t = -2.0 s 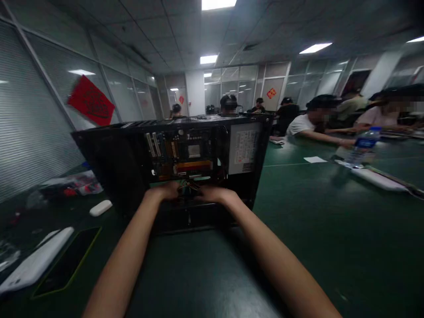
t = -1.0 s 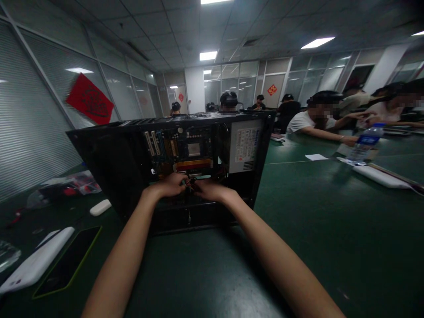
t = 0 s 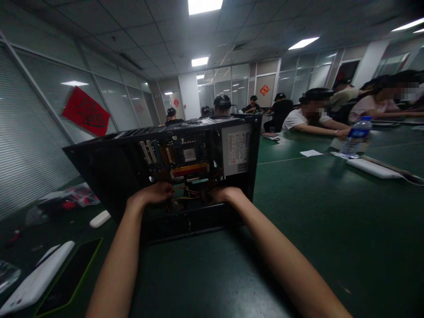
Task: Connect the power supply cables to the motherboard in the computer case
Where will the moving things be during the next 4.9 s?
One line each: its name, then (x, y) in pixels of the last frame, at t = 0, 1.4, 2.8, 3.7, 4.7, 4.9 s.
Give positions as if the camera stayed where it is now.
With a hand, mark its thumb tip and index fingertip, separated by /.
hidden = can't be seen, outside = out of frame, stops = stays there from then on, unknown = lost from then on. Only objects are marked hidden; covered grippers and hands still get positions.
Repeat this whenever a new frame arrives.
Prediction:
multicolored power cable bundle: (189, 195) (180, 196) (192, 209) (198, 189) (191, 185) (195, 199)
left hand: (172, 196)/(171, 199) (178, 203)/(181, 200) (181, 195)/(187, 192) (182, 163)/(181, 153) (184, 165)/(184, 164) (187, 173)/(189, 172)
right hand: (210, 207)/(210, 203) (170, 206)/(170, 197) (173, 189)/(172, 187) (171, 231)/(169, 221) (169, 213)/(170, 209) (179, 171)/(176, 174)

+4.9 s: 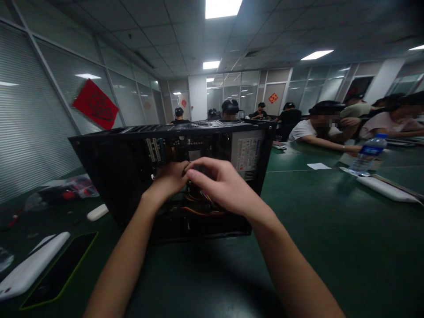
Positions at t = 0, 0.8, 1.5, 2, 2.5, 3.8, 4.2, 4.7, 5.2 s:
multicolored power cable bundle: (197, 203) (208, 192) (208, 191) (206, 193) (203, 194) (195, 195) (192, 190) (196, 205) (198, 193)
left hand: (190, 175)/(192, 173) (192, 170)/(189, 174) (195, 171)/(200, 177) (200, 188)/(197, 180) (196, 188)/(197, 163) (194, 195)/(199, 170) (184, 193)/(185, 164) (184, 196)/(191, 179) (192, 184)/(194, 179)
right hand: (186, 173)/(181, 175) (222, 136)/(215, 145) (222, 137)/(217, 147) (198, 160)/(189, 157) (192, 170)/(183, 156) (192, 172)/(187, 154) (199, 169)/(185, 153) (187, 193)/(176, 191) (199, 183)/(194, 179)

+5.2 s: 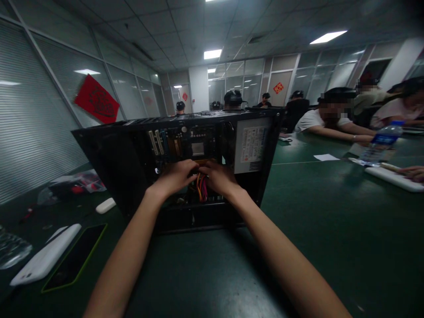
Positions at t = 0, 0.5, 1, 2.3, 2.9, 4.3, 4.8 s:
left hand: (195, 176)/(198, 172) (196, 174)/(194, 171) (193, 179)/(197, 179) stops
right hand: (203, 175)/(198, 171) (209, 176)/(206, 175) (208, 178)/(206, 176) (206, 180)/(202, 177) (200, 179)/(197, 178) stops

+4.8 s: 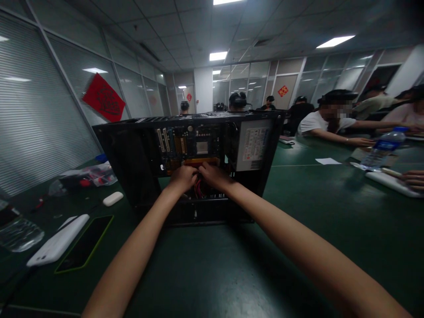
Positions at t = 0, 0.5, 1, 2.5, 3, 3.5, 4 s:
left hand: (197, 175)/(199, 175) (197, 175)/(200, 174) (197, 176)/(200, 174) (195, 177)/(195, 177) (193, 177)/(194, 178) (117, 201)/(114, 194) (130, 195)/(143, 191)
right hand: (202, 174)/(201, 174) (211, 175)/(207, 173) (211, 175)/(210, 177) (193, 158)/(193, 146) (197, 178)/(190, 170) (265, 231)/(264, 219) (257, 212)/(256, 194)

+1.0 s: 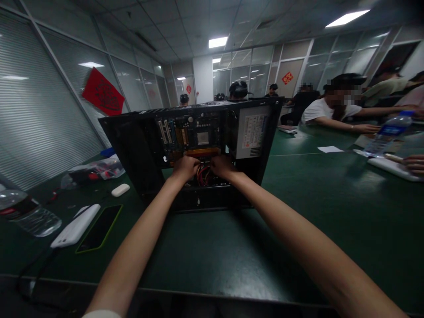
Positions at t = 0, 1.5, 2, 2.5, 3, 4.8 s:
black open computer case: (195, 156) (195, 156) (195, 156) (195, 156) (194, 155) (313, 135)
left hand: (199, 165)/(202, 164) (196, 167)/(196, 167) (195, 167)/(196, 168) (124, 189)/(121, 183) (136, 184)/(148, 181) (304, 173)/(266, 166)
right hand: (212, 165)/(211, 167) (194, 148)/(193, 136) (198, 166)/(191, 160) (263, 212)/(262, 201) (256, 196)/(255, 180) (303, 151)/(301, 150)

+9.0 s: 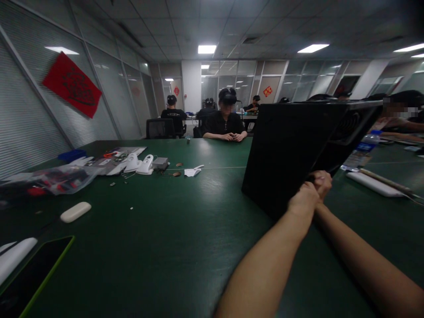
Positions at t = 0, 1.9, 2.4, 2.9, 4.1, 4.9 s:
black open computer case: (306, 157) (198, 179) stops
multicolored power cable bundle: hidden (200, 193) (203, 187) (205, 191) (208, 205) (211, 188)
left hand: (308, 189)/(304, 185) (174, 223)/(173, 223) (184, 218)/(194, 214) (200, 212)/(197, 207) (204, 231)/(202, 219) (218, 193)/(214, 171)
right hand: (324, 172)/(310, 178) (178, 219)/(181, 217) (177, 237)/(186, 224) (211, 197)/(212, 195) (205, 166)/(205, 180) (209, 206)/(209, 208)

